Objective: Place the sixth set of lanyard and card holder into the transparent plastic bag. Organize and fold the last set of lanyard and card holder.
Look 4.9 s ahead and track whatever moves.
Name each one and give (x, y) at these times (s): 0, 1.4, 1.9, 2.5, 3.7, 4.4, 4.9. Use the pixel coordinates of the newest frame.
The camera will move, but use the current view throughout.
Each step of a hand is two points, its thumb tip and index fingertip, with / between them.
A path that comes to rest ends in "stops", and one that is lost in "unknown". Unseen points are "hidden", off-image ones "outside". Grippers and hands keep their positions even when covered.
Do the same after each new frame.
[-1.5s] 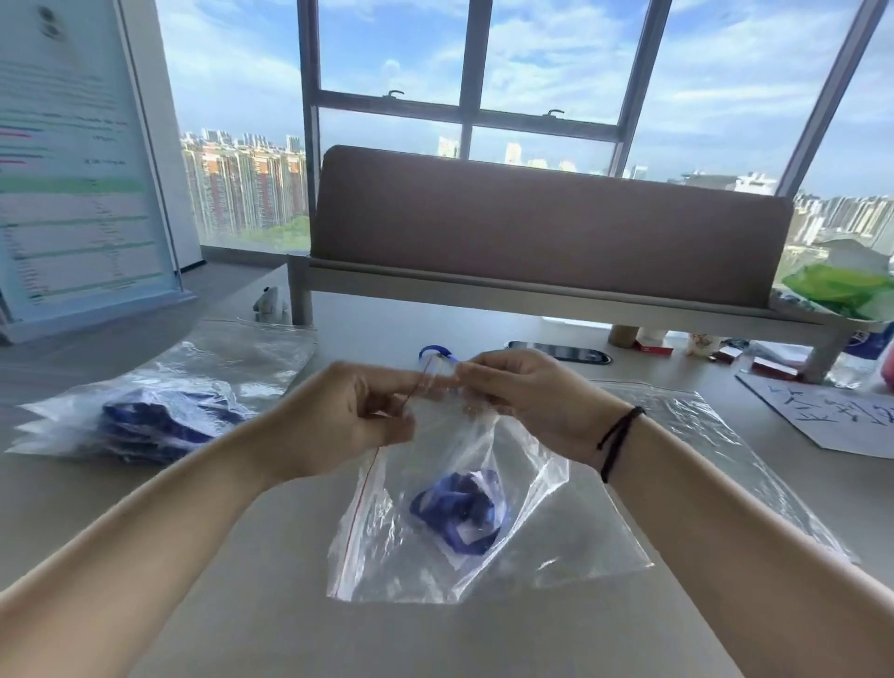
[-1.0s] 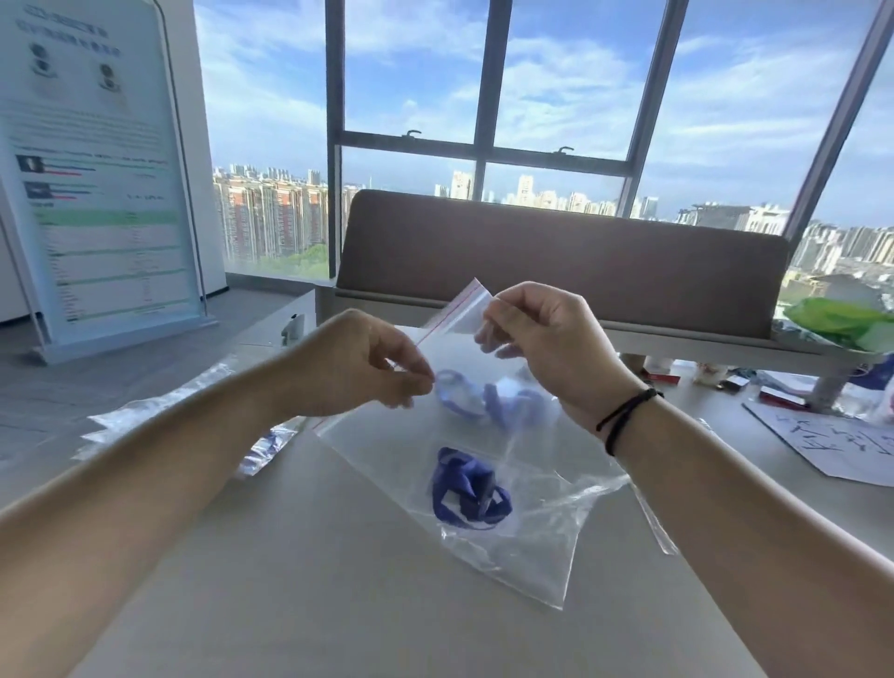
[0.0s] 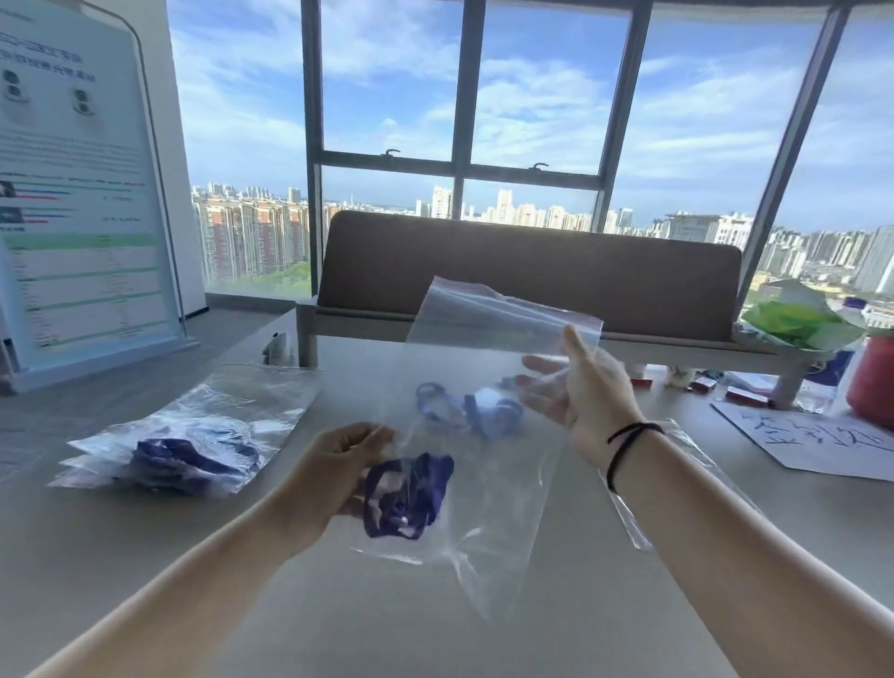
clear zip bag with lanyard inside: (472, 440) (440, 532) (424, 525) (359, 512) (245, 441) (250, 425) (213, 429)
left hand: (390, 433)/(404, 451) (398, 476)/(380, 461) (390, 451)/(388, 457) (295, 403)/(294, 412) (202, 387)/(204, 385) (255, 408)/(242, 402) (413, 424)/(413, 416)
right hand: (560, 330)/(550, 347) (465, 510)/(475, 478) (480, 489)/(502, 451) (418, 448)/(411, 433) (260, 420)/(268, 400) (260, 442)/(270, 419) (446, 444)/(450, 446)

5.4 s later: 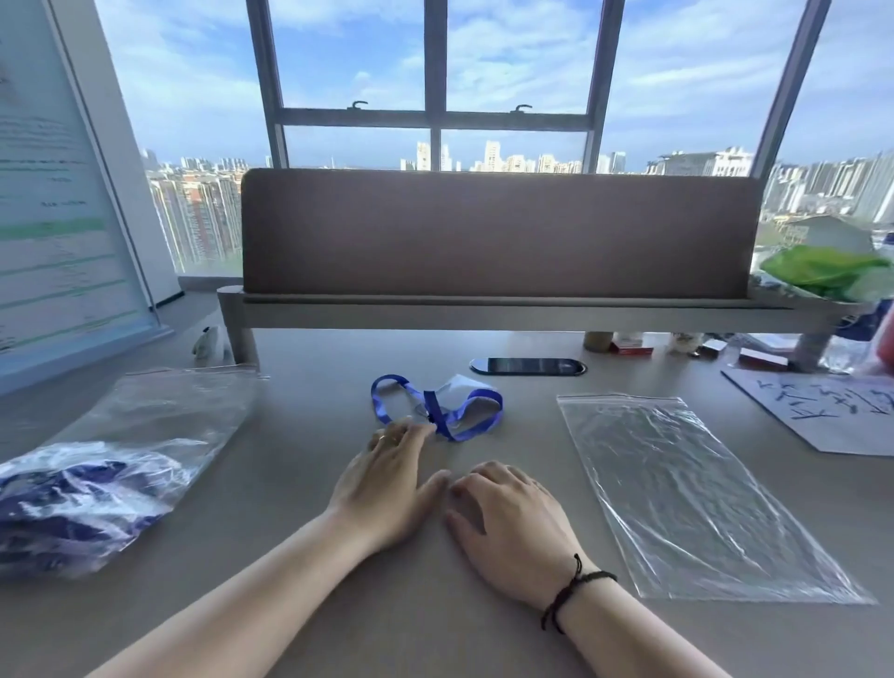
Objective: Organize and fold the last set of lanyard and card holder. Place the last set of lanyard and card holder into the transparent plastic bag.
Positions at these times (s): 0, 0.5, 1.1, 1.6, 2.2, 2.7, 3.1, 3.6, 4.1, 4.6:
blue lanyard with card holder: (437, 407) (454, 395) (411, 533) (389, 543) (396, 542) (400, 547) (387, 562) (434, 561) stops
clear zip bag: (684, 496) (684, 496) (684, 496) (684, 496) (684, 496) (684, 496) (685, 489) (655, 489) (649, 494) (651, 498)
left hand: (449, 469)/(434, 420) (491, 410)/(473, 395) (411, 575)/(421, 549) (408, 586)/(405, 484) (391, 536)/(402, 504) (397, 557)/(403, 502) (377, 532)/(391, 482) (472, 474)/(461, 441) (514, 457)/(479, 420) (526, 493)/(541, 487)
right hand: (444, 511)/(452, 489) (469, 496)/(480, 489) (415, 578)/(423, 462) (426, 559)/(433, 549) (424, 540)/(427, 530) (454, 496)/(468, 470) (511, 483)/(556, 460) (503, 480)/(537, 454) (524, 472)/(554, 493) (526, 435)/(565, 495)

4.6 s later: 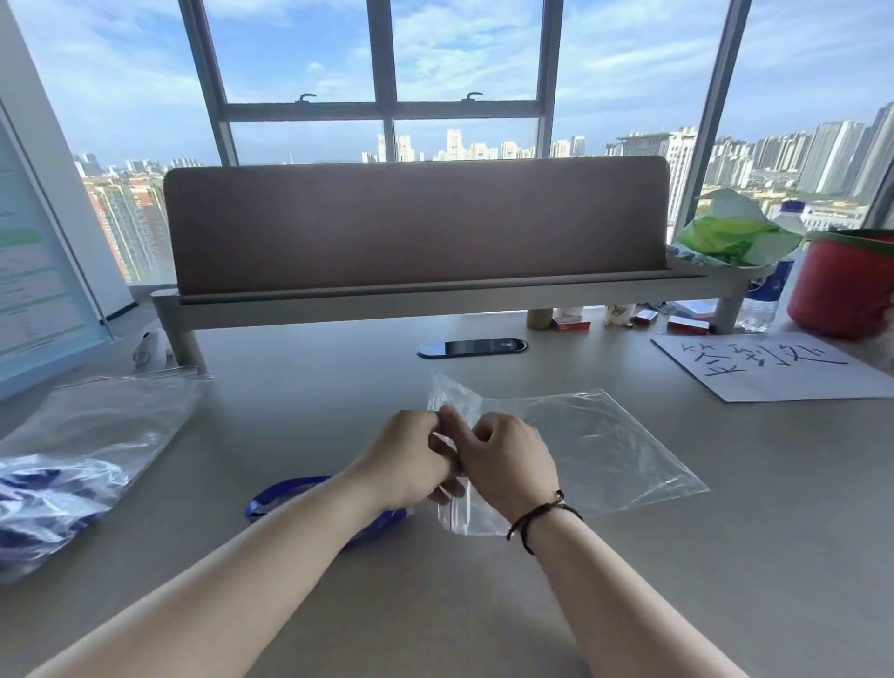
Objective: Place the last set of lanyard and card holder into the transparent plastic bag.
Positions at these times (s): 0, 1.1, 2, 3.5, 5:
blue lanyard with card holder: (310, 499) (288, 520) (249, 541) (260, 523) (258, 538)
clear zip bag: (566, 454) (486, 448) (472, 456) (380, 479) (379, 503)
left hand: (451, 460)/(463, 453) (331, 545)/(327, 466) (301, 555)/(313, 499) (294, 491)/(316, 494) (281, 513)/(301, 441)
right hand: (448, 407)/(487, 459) (410, 486)/(413, 476) (411, 496)/(409, 490) (334, 528)/(318, 527) (328, 512)/(332, 487)

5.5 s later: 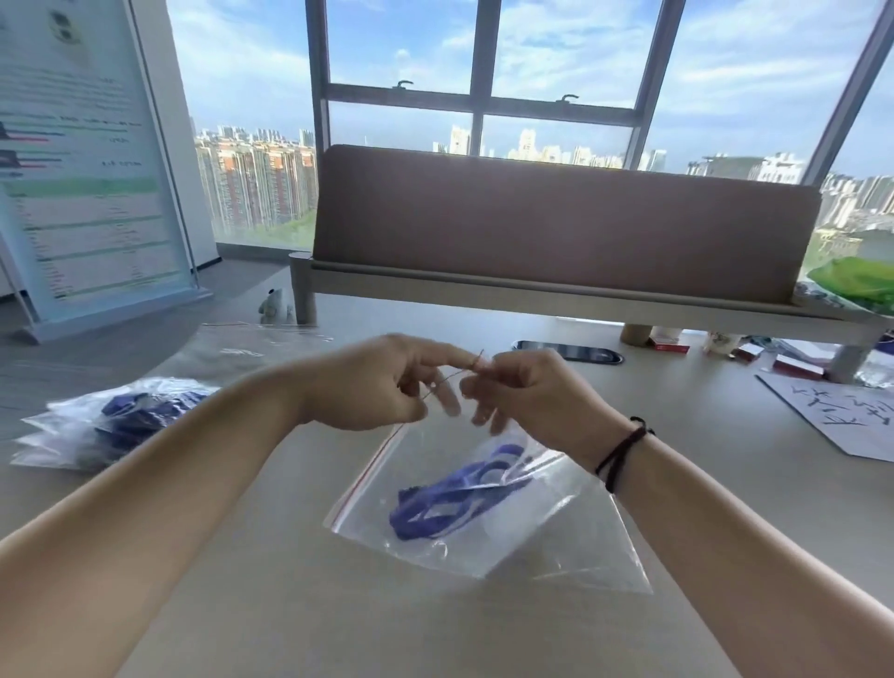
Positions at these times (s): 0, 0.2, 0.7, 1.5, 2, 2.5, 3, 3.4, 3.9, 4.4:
blue lanyard with card holder: (461, 496) (491, 502) (549, 508) (419, 541) (490, 569) (502, 573) (464, 500) (324, 462) (159, 380) (176, 395)
clear zip bag: (489, 489) (511, 487) (568, 421) (450, 497) (481, 524) (471, 502) (475, 458) (350, 442) (213, 336) (212, 391)
left hand: (433, 408)/(493, 366) (439, 409)/(469, 331) (458, 392)/(452, 392) (384, 386)/(393, 405) (488, 505)/(480, 446) (494, 525)/(482, 464) (409, 411)/(414, 442) (274, 369)/(284, 368) (123, 294)/(127, 318) (106, 401)/(120, 378)
right hand: (464, 385)/(471, 400) (486, 346)/(491, 366) (572, 256)/(564, 264) (520, 450)/(509, 453) (508, 468)/(530, 422) (523, 475)/(519, 470) (518, 391)/(487, 335) (424, 383)/(427, 328) (265, 359)/(268, 315) (269, 394)/(277, 378)

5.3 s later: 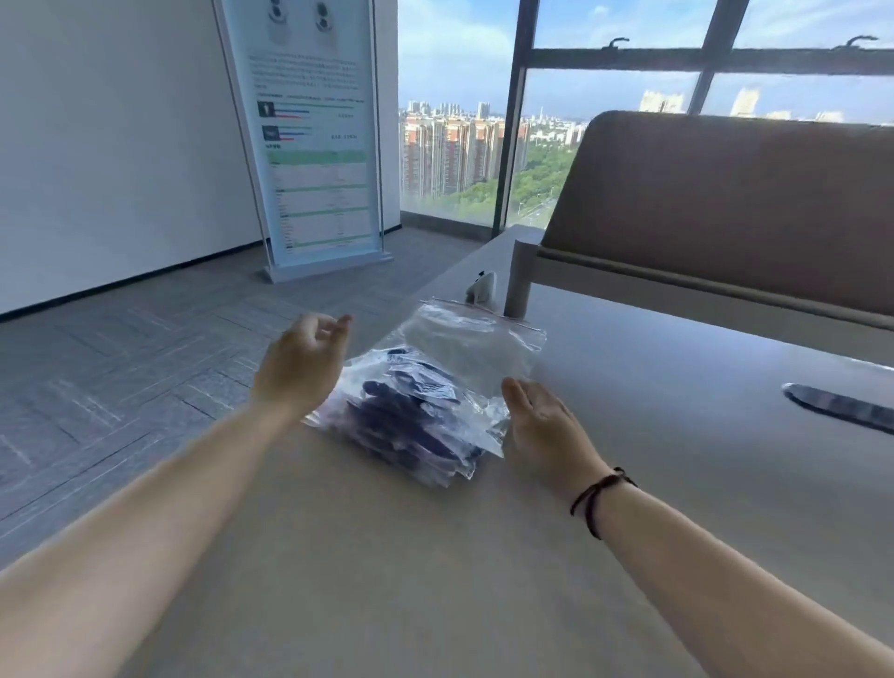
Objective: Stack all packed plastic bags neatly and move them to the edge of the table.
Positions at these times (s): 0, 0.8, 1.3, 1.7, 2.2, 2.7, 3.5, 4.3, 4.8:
blue lanyard with card holder: (412, 384) (412, 384) (412, 384) (412, 384) (412, 384) (409, 396) (410, 390) (704, 502) outside
clear zip bag: (436, 375) (436, 375) (436, 375) (436, 375) (436, 375) (435, 385) (424, 384) (713, 501) outside
stack of bagged lanyards: (416, 408) (416, 408) (416, 408) (416, 408) (416, 408) (427, 399) (421, 397) (710, 525) outside
left hand: (353, 314)/(341, 329) (446, 383)/(442, 349) (443, 358)/(448, 358) (444, 393)/(430, 400) (442, 366)/(445, 364) (386, 355)/(338, 367) (397, 373)/(409, 385) (713, 483)/(652, 433) outside
right hand: (503, 381)/(502, 380) (428, 381)/(451, 354) (422, 374)/(447, 358) (433, 386)/(445, 380) (427, 388)/(445, 380) (470, 385)/(512, 420) (440, 379)/(478, 396) (784, 511)/(734, 533) outside

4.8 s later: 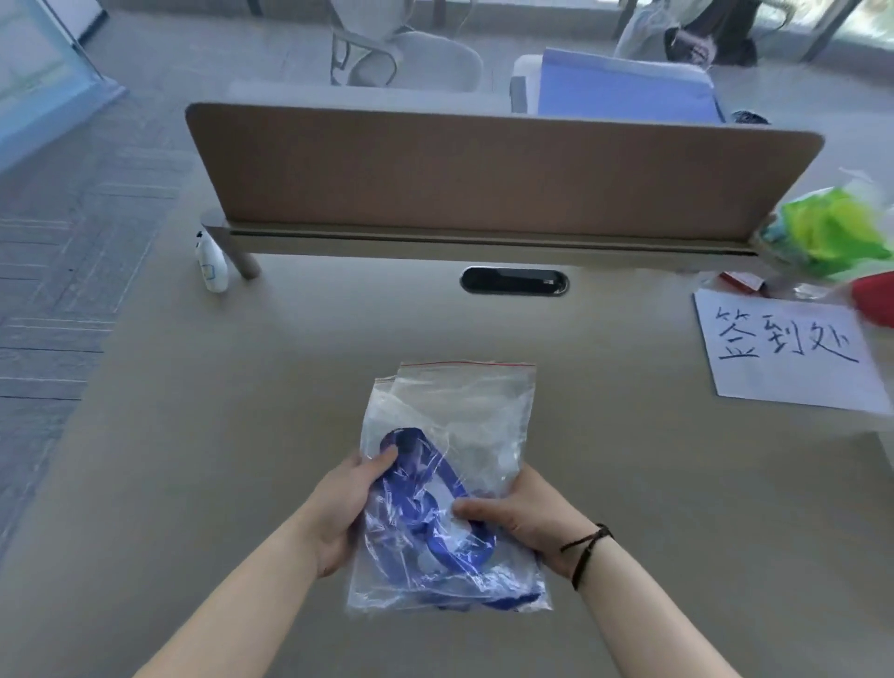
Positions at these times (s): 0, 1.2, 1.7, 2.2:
blue lanyard with card holder: (430, 500) (672, 517) (869, 469) (823, 494)
clear zip bag: (450, 482) (669, 503) (849, 441) (803, 479)
stack of bagged lanyards: (450, 492) (642, 508) (808, 449) (773, 488)
left hand: (402, 450)/(411, 450) (619, 486)/(624, 429) (790, 451)/(811, 379) (768, 485)/(749, 422)
right hand: (450, 512)/(457, 488) (728, 539)/(725, 472) outside (871, 502)/(850, 449)

